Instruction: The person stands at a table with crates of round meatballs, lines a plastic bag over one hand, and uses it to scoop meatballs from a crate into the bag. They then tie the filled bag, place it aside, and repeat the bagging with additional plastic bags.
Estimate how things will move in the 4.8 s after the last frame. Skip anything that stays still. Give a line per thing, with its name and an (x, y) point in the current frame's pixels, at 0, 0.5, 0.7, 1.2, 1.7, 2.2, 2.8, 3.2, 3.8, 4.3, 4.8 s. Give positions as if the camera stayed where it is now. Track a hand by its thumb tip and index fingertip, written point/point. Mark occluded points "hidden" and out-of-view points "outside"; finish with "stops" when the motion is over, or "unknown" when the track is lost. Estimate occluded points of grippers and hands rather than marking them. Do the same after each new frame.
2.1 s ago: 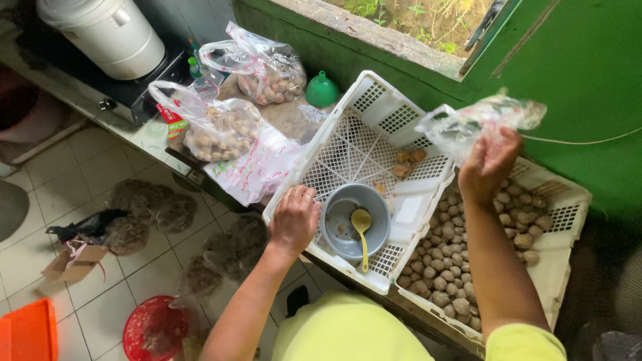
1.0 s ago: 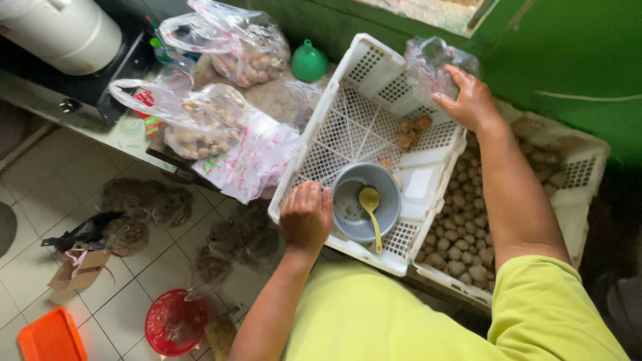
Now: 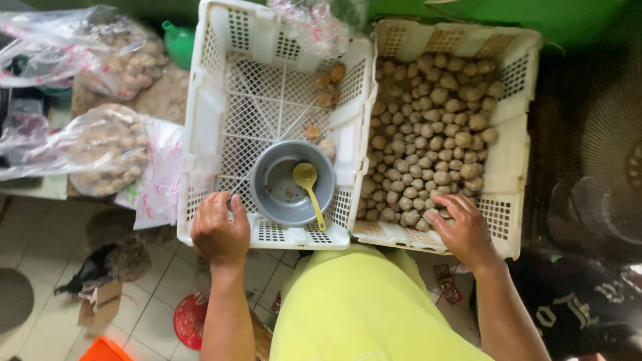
gray bowl: (293, 183) (293, 183) (293, 183) (292, 179) (294, 182) (294, 182) (293, 178) (306, 174) (281, 77) (304, 94) (307, 102)
yellow plastic spoon: (310, 188) (306, 181) (311, 179) (317, 169) (436, 99) (442, 91) (317, 146) (326, 108) stops
left hand: (236, 196)/(227, 194) (243, 196)/(234, 194) (249, 195)/(240, 194) (264, 200)/(252, 190) (279, 206)/(269, 196) (276, 204)/(265, 198) (273, 188)/(247, 167) (273, 168)/(266, 164) (257, 101)/(255, 102) (281, 112)/(287, 115) (285, 119)/(279, 117)
right hand: (428, 214)/(435, 196) (311, 227)/(314, 210) (313, 219)/(325, 206) (328, 191)/(322, 167) (444, 140)/(446, 122) (449, 126)/(445, 114) (356, 159)/(350, 149) (326, 177)/(328, 155) (437, 213)/(447, 198) (422, 219)/(427, 201) (391, 123)/(400, 99)

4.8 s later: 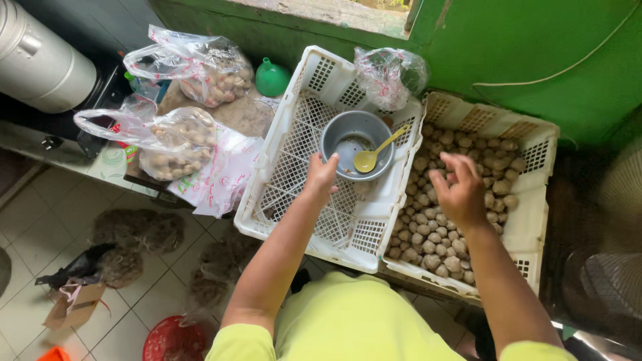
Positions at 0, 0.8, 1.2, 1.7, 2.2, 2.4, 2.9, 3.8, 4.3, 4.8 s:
crumpled clear plastic bag: (389, 76) (343, 124) (382, 187) (499, 204) (451, 156) (445, 164) (496, 236) (494, 178) (467, 251) (494, 197)
left hand: (339, 153)/(331, 153) (349, 169)/(324, 152) (377, 234)/(392, 198) (415, 298)/(437, 276) (310, 219)/(302, 213) (308, 219)/(301, 216) (313, 223)/(306, 220) (310, 219)/(303, 218) (314, 223)/(307, 220) (316, 224)/(309, 222)
right hand: (432, 173)/(444, 155) (346, 154)/(353, 151) (382, 202)/(371, 196) (468, 191)/(478, 161) (425, 148)/(429, 135) (420, 169)/(421, 161) (469, 216)/(482, 205) (488, 144)/(502, 126) (436, 248)/(428, 227) (468, 209)/(470, 184)

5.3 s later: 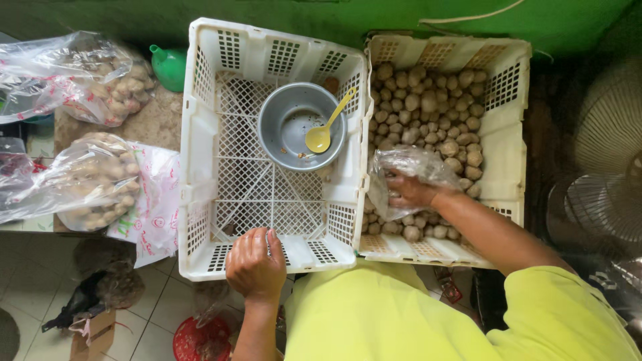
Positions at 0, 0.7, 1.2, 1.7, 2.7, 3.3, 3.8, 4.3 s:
crumpled clear plastic bag: (409, 180) (455, 138) (411, 228) (400, 205) (384, 220) outside (323, 27) (325, 27)
left hand: (270, 230)/(263, 229) (277, 226)/(266, 222) (377, 181)/(388, 159) (390, 197)/(377, 171) (355, 169)/(365, 158) (263, 228)/(250, 219) (272, 228)/(255, 222) (268, 226)/(252, 221)
right hand: (392, 179)/(380, 163) (435, 132)/(437, 115) (412, 194)/(408, 180) (414, 184)/(438, 153) (399, 193)/(384, 186) (334, 2)/(346, 9) (321, 42)/(343, 42) (350, 84)/(359, 52)

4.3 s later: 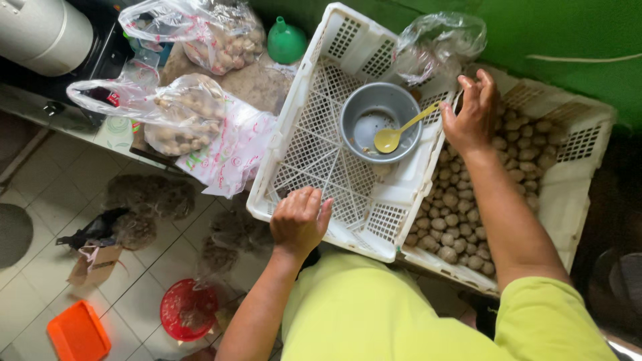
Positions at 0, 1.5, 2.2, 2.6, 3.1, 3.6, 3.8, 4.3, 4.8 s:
gray bowl: (381, 122) (289, 58) (264, 69) stops
white plastic bag with pink print: (233, 147) (233, 147) (233, 147) (233, 147) (233, 147) (233, 147) (233, 147) (252, 139) (239, 137)
left hand: (330, 201)/(319, 192) (209, 229)/(207, 222) (237, 236)/(236, 224) (301, 211)/(300, 197) (310, 194)/(301, 185) (322, 202)/(315, 196) (332, 219)/(327, 213) (239, 134)/(233, 128) (225, 147)/(225, 151)
right hand: (439, 102)/(459, 76) (309, 113)/(316, 110) (206, 63)/(210, 52) unknown

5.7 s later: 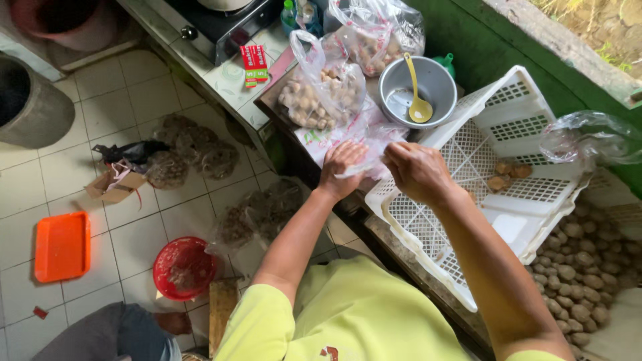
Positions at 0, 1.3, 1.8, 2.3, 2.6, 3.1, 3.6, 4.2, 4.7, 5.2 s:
white plastic bag with pink print: (359, 148) (550, 356) (558, 341) (509, 291) (531, 291) (509, 284) (555, 288) (532, 258) (490, 215) (476, 221)
left hand: (369, 173)/(370, 145) (455, 251)/(454, 203) (478, 292)/(505, 278) (463, 222)/(509, 227) (423, 224)/(474, 228) (421, 182)/(449, 185) (438, 222)/(474, 247) (478, 251)/(476, 220) (455, 237)/(459, 231) (477, 249)/(479, 248)
right hand: (391, 160)/(398, 158) outside (554, 343)/(574, 322) (595, 295)/(585, 280) (619, 316)/(603, 293) (576, 308)/(559, 293) (622, 345)/(601, 315) (560, 280)/(547, 271) (485, 215)/(509, 199) (479, 256)/(481, 247)

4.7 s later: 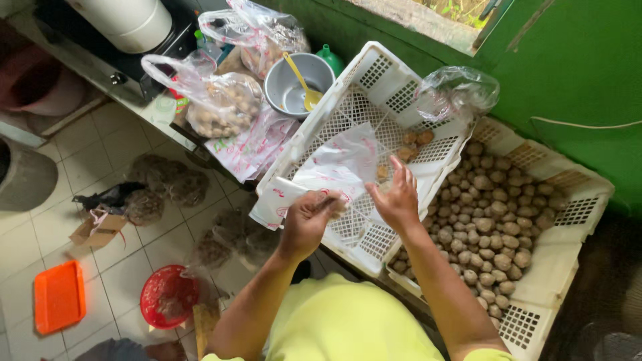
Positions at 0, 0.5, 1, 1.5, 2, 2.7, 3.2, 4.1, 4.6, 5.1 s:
white plastic bag with pink print: (326, 175) (367, 190) (377, 210) (385, 213) (361, 206) (314, 193) (314, 194) (357, 213) (352, 218) (346, 215)
left hand: (338, 206)/(344, 201) (384, 217)/(389, 216) (391, 226)/(382, 232) (351, 203)/(346, 160) (338, 204)/(344, 196) (336, 209)/(332, 190) (334, 238)/(338, 214) (350, 218)/(351, 203) (338, 270)/(347, 248) (329, 257)/(329, 246)
right hand: (377, 182)/(396, 163) (387, 223)/(391, 214) (402, 227)/(401, 223) (448, 225)/(443, 225) (388, 222)/(398, 204) (357, 253)/(358, 253) (324, 214)/(323, 203) (370, 261)/(373, 257) (397, 261)/(408, 256) (393, 252)/(397, 248)

